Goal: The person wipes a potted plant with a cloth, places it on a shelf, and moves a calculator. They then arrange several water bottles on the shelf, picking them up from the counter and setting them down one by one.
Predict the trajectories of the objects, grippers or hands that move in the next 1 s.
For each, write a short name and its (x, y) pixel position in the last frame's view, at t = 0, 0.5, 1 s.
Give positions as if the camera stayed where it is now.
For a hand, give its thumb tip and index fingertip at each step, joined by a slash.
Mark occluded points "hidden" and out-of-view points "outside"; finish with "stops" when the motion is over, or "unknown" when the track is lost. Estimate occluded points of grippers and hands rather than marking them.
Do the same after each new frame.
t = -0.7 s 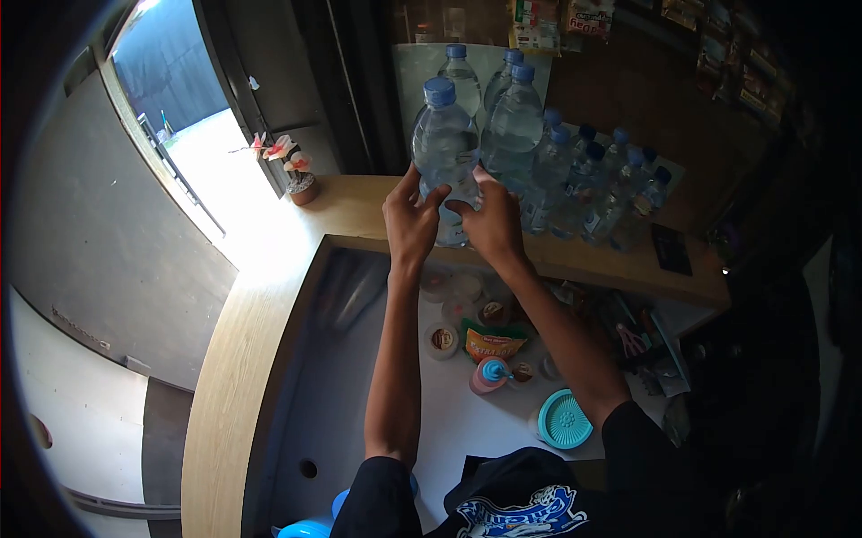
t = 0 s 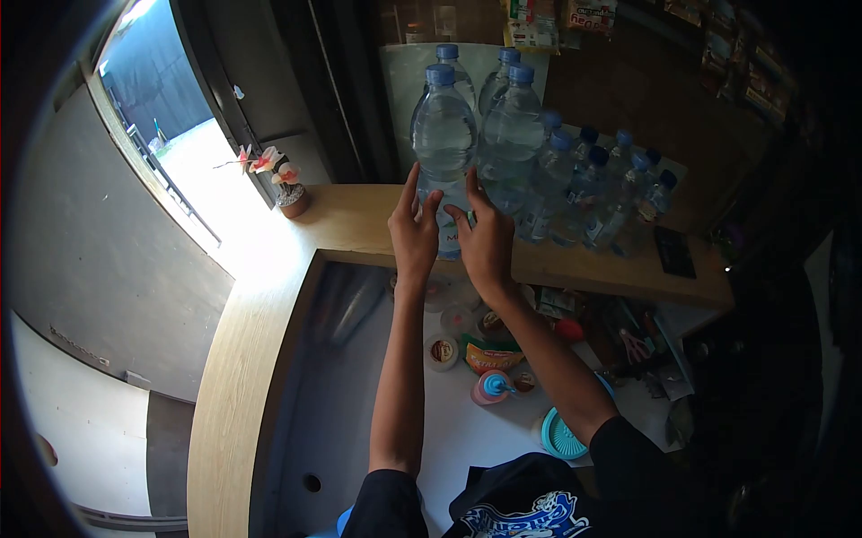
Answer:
left hand: (435, 192)/(417, 164) (442, 239)/(422, 213) (445, 227)/(425, 205)
right hand: (449, 207)/(473, 168) (453, 266)/(463, 225) (454, 266)/(464, 222)

